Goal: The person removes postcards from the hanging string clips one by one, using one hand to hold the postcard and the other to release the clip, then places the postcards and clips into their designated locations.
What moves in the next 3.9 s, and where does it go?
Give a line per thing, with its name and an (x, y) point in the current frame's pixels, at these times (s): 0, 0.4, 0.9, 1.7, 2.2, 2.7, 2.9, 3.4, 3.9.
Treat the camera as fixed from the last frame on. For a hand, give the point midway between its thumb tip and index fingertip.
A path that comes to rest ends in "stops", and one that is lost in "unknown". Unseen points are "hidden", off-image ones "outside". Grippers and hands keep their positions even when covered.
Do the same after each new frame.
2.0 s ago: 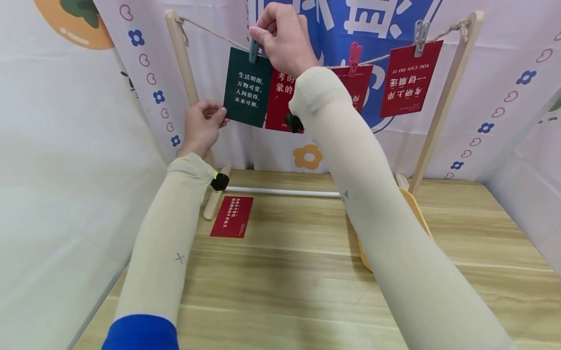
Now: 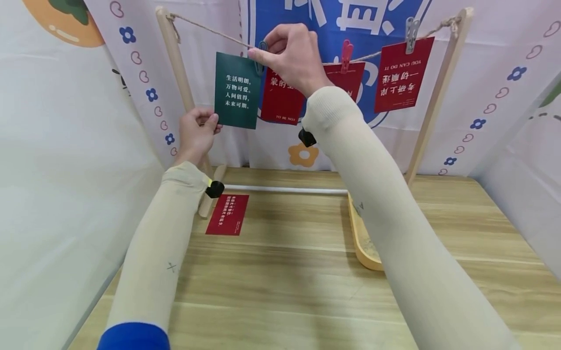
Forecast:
dark green postcard: (238, 90) (236, 96) (236, 99) (237, 111) (243, 119) (246, 125) (247, 129) (245, 137) (245, 143)
dark teal clothespin: (260, 60) (268, 71) (278, 85) (302, 104) (309, 120) (314, 130) (319, 135) (328, 145) (338, 155)
left hand: (210, 115) (208, 119) (207, 122) (208, 133) (214, 140) (216, 146) (217, 150) (216, 158) (216, 165)
right hand: (250, 49) (258, 59) (270, 74) (291, 94) (299, 112) (305, 122) (308, 126) (318, 140) (327, 149)

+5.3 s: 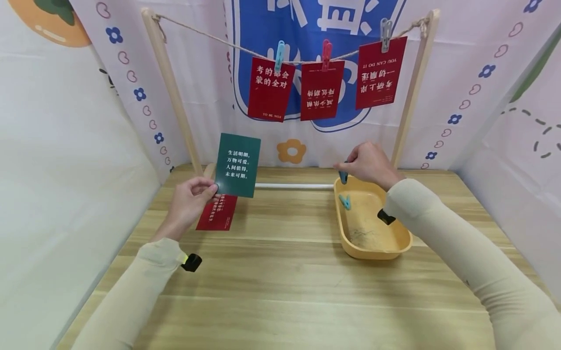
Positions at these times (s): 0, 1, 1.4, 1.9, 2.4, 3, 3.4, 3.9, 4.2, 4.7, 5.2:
dark green postcard: (237, 165) (243, 179) (246, 185) (248, 195) (249, 200) (247, 205) (248, 206) (248, 206) (249, 207) stops
dark teal clothespin: (344, 174) (352, 184) (355, 191) (359, 195) (361, 198) (358, 202) stops
left hand: (209, 185) (217, 197) (219, 201) (222, 209) (224, 213) (223, 215) (224, 217) (223, 218) (225, 219) stops
right hand: (333, 169) (343, 182) (347, 188) (350, 190) (350, 189) (347, 193) stops

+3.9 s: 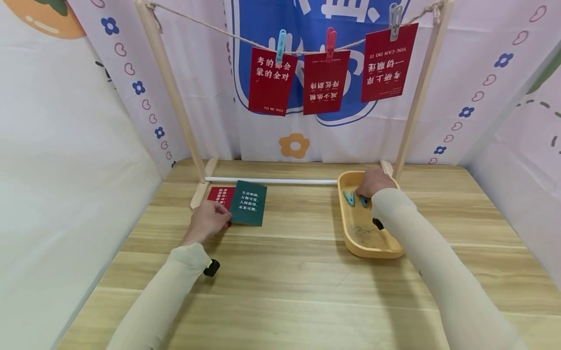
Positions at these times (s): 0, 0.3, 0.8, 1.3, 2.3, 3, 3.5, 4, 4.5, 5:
left hand: (223, 215) (225, 216) (229, 217) (228, 217) (229, 215) (237, 206) (237, 197) (234, 186) (234, 172) (238, 160)
right hand: (354, 190) (353, 192) (354, 190) (354, 191) (355, 191) (354, 185) (351, 180) (341, 167) (332, 155) (323, 144)

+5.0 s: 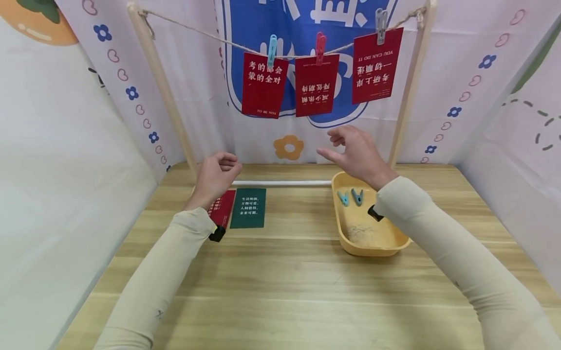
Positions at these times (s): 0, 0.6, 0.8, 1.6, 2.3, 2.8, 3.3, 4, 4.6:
left hand: (232, 163) (233, 151) (232, 148) (230, 135) (228, 126) (229, 119) (231, 113) (235, 109) (236, 113)
right hand: (315, 145) (307, 131) (305, 124) (292, 95) (281, 70) (275, 53) (272, 42) (267, 33) (262, 42)

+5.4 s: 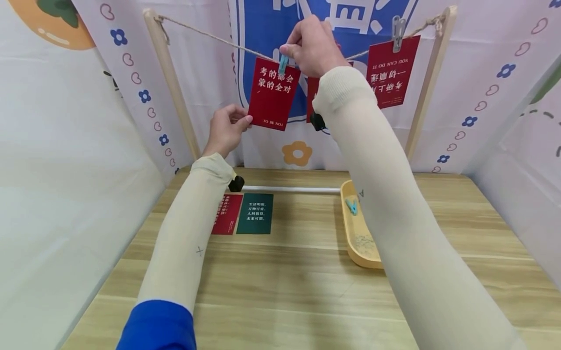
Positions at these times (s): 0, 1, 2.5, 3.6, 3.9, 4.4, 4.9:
red "TO BE YOU" postcard: (273, 94) (271, 94) (269, 99) (265, 114) (268, 119) (270, 128) (269, 141)
light blue clothespin: (283, 62) (289, 51) (286, 63) (307, 98) (312, 107) (324, 120) (337, 136)
left hand: (244, 117) (241, 117) (239, 121) (237, 137) (240, 142) (242, 151) (242, 162)
right hand: (275, 46) (281, 36) (278, 47) (298, 85) (303, 95) (314, 111) (326, 127)

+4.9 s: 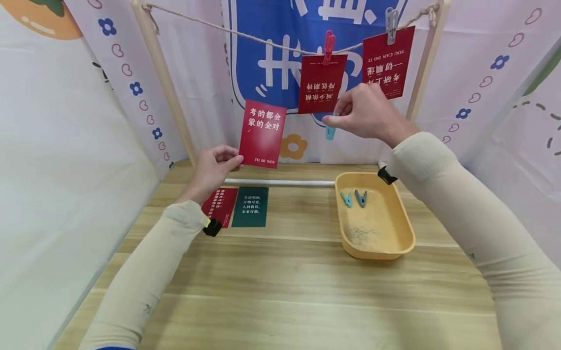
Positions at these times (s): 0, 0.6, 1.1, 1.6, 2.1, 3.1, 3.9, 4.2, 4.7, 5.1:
red "TO BE YOU" postcard: (262, 134) (262, 148) (267, 160) (270, 171) (276, 180) (281, 201) (281, 205) stops
light blue clothespin: (330, 128) (343, 146) (349, 158) (356, 173) (362, 188) (374, 200) (374, 208) hidden hidden hidden
left hand: (236, 156) (236, 169) (241, 179) (244, 187) (250, 194) (256, 212) (259, 215) (260, 216) (259, 219) (260, 221)
right hand: (319, 120) (333, 139) (340, 153) (346, 167) (354, 182) (362, 187) (365, 190) (365, 192) stops

